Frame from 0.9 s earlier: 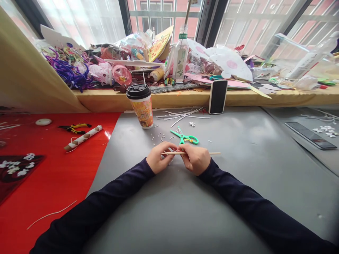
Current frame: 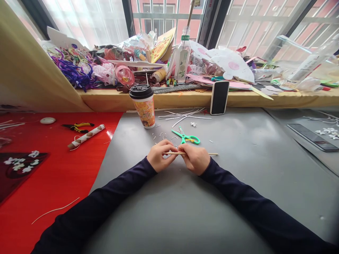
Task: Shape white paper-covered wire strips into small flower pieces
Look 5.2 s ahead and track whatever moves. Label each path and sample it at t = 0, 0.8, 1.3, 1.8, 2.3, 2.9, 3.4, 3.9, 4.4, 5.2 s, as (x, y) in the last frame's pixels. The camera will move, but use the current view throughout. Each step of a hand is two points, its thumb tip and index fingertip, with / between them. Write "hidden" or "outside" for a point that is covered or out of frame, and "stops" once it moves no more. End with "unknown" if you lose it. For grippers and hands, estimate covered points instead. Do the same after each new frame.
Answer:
thin wooden stick: (191, 153) (202, 150) (201, 153) (206, 152) (208, 152) (204, 154) (202, 151) (203, 151) (204, 153) (208, 154)
coiled white paper-covered wire strip: (175, 153) (167, 141) (170, 151) (169, 154) (169, 155) (168, 154) (166, 148) (170, 151) (173, 154) (173, 158)
left hand: (179, 155)/(179, 153) (168, 141)/(168, 139) (171, 145)/(172, 143) (173, 148)/(175, 147) (174, 147)/(175, 146) (175, 148)/(173, 142) (172, 145)/(169, 145) (174, 147)/(174, 147) (175, 148)/(176, 148) (176, 149)/(177, 149)
right hand: (182, 153)/(180, 152) (186, 149)/(178, 143) (184, 151)/(175, 144) (184, 150)/(177, 145) (183, 150)/(178, 145) (182, 150)/(175, 145) (178, 147)/(172, 145) (178, 147)/(173, 144) (181, 147)/(174, 145) (183, 148)/(175, 146)

